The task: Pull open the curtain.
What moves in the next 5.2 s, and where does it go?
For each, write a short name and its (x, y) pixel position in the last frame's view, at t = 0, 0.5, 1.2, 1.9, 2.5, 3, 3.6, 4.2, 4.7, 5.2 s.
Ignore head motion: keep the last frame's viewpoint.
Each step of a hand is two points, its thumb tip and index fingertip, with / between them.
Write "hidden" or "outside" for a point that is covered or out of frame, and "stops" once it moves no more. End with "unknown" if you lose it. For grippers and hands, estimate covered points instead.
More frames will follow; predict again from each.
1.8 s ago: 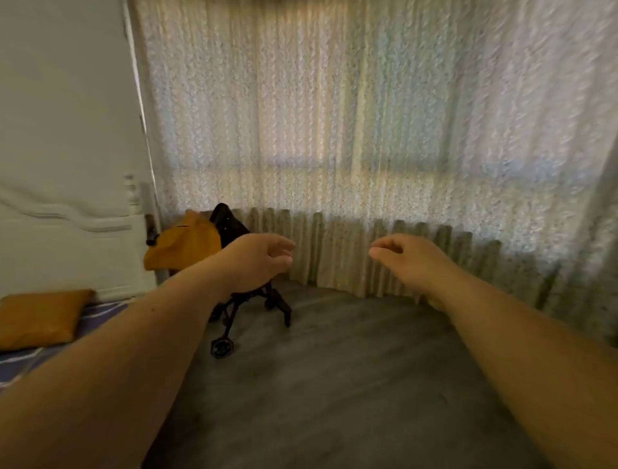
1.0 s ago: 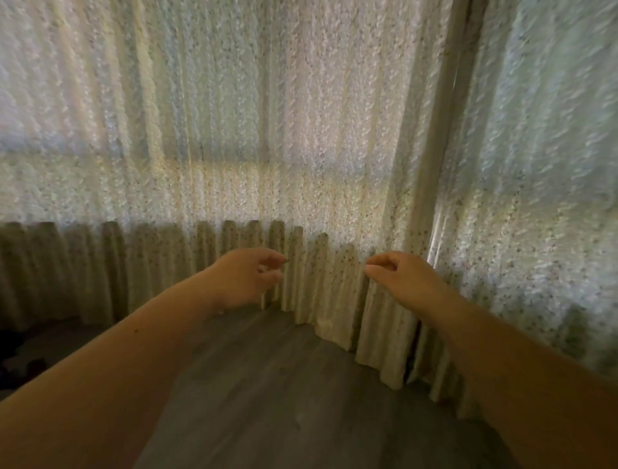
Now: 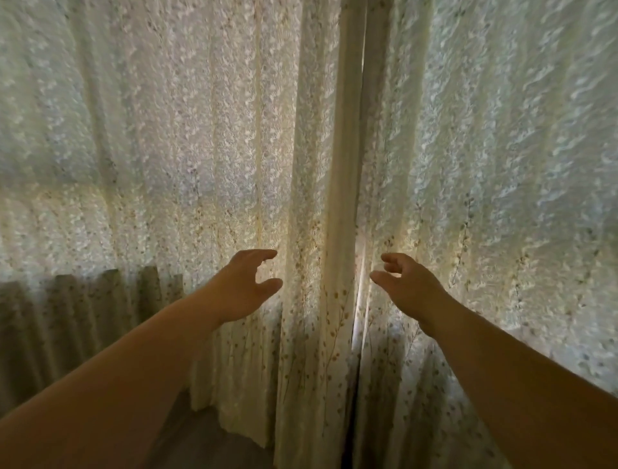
cream floral curtain panel: (193, 193) (193, 193) (260, 175) (173, 181) (114, 168) (69, 163) outside outside outside outside
cream floral curtain panel: (492, 203) (492, 203) (424, 180) (349, 205) hidden hidden hidden hidden hidden hidden
left hand: (281, 278)/(277, 248) (289, 216)/(270, 195) (286, 196)/(269, 169) (249, 185)/(235, 169) (205, 176)/(188, 157) (158, 185)/(128, 162) (109, 179)/(86, 162) (56, 171)/(30, 155) (14, 165)/outside outside
right hand: (371, 268)/(379, 251) (330, 202)/(356, 191) (307, 183)/(340, 171) (271, 173)/(294, 168) (202, 168)/(200, 167) (170, 164)/(184, 160) (134, 163)/(153, 154) (48, 156)/(44, 157) (11, 154)/(16, 151) outside

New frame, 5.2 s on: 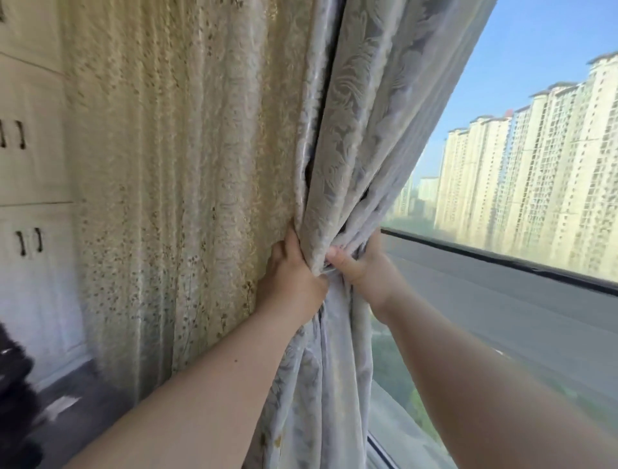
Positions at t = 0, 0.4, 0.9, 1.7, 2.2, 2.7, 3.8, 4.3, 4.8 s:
cream floral curtain panel: (261, 193) (237, 189) (168, 165) (174, 164) (178, 168) (152, 167) (144, 167) (115, 162) (86, 160)
left hand: (323, 270)/(296, 215) (269, 259)/(221, 221) (220, 242)/(182, 199) (190, 219)/(168, 197) (183, 214)/(166, 197) (180, 210)/(169, 190) (152, 193)/(139, 179) (125, 185)/(106, 171) (84, 187)/(67, 169)
right hand: (321, 249)/(351, 210) (264, 235)/(283, 220) (210, 216)/(214, 209) (185, 202)/(209, 188) (184, 197)/(191, 194) (174, 191)/(183, 184) (145, 178)/(158, 170) (128, 175)/(139, 171) (93, 181)/(92, 177)

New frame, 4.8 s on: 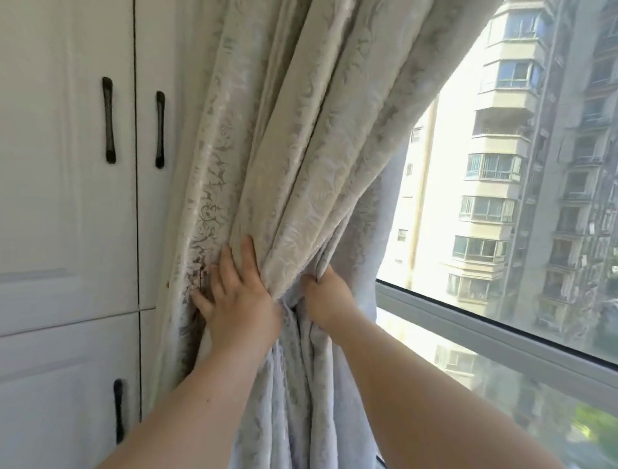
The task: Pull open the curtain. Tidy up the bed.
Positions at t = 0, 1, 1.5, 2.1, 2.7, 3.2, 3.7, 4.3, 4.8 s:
cream floral curtain panel: (299, 203) (433, 348) (523, 446) (523, 446) hidden hidden hidden hidden hidden
left hand: (278, 294)/(238, 236) outside/(384, 397) outside unknown
right hand: (307, 275)/(305, 256) outside/(468, 410) outside unknown

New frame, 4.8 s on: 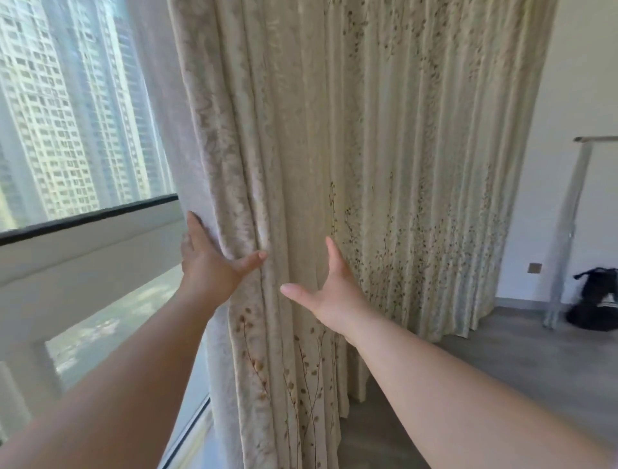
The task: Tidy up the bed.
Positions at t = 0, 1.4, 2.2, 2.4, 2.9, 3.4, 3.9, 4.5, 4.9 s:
cream floral curtain panel: (348, 193) (366, 149) (426, 148) (437, 145) (452, 143) (477, 146) (493, 145) (498, 143) (513, 141)
left hand: (268, 248)/(204, 211) (348, 164)/(323, 152) (411, 163)/(398, 158) (424, 159)/(415, 157) (442, 162)/(442, 160) (467, 164)/(467, 162) (486, 159)/(475, 155) (497, 146)/(476, 138) (519, 149)/(502, 139)
right hand: (281, 284)/(329, 231) (343, 184)/(363, 162) (406, 175)/(426, 154) (416, 171)/(435, 156) (443, 171)/(454, 157) (472, 155)/(497, 150) (486, 156)/(508, 140) (499, 155)/(502, 155) (512, 158)/(526, 151)

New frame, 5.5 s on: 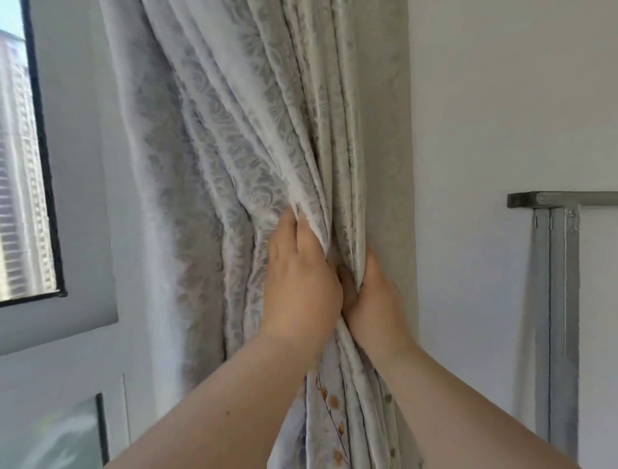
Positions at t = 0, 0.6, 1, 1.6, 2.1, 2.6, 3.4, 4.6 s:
cream floral curtain panel: (290, 203) (354, 228) (332, 273) (278, 380) outside outside hidden hidden
left hand: (323, 255)/(303, 202) (353, 287)/(326, 245) (309, 358)/(271, 317) outside unknown
right hand: (339, 266)/(346, 235) (381, 289)/(382, 262) (349, 376)/(374, 314) outside outside unknown

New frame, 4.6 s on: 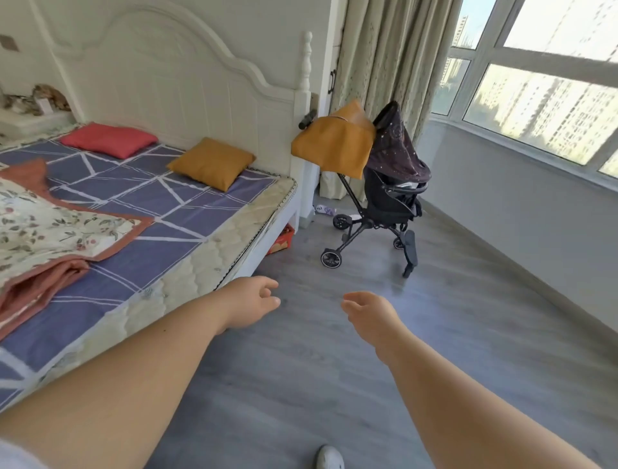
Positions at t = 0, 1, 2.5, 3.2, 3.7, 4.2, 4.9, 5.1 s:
purple geometric bed sheet: (135, 208) (135, 208) (183, 227) (192, 222) (169, 214) stops
mustard yellow cushion: (211, 162) (211, 162) (211, 162) (211, 162) (211, 162) (223, 150) (227, 161) (227, 161)
left hand: (278, 297)/(277, 281) (216, 155)/(214, 155) (248, 196)/(231, 200) (252, 193)/(250, 199) (236, 189)/(232, 194) (229, 169)/(219, 175) (174, 185)/(169, 188) (155, 207)/(148, 209)
right hand: (345, 301)/(341, 294) (262, 161)/(259, 166) (260, 181)/(265, 174) (271, 169)/(273, 167) (246, 168)/(255, 163) (236, 151)/(249, 155) (198, 169)/(200, 172) (172, 187)/(173, 184)

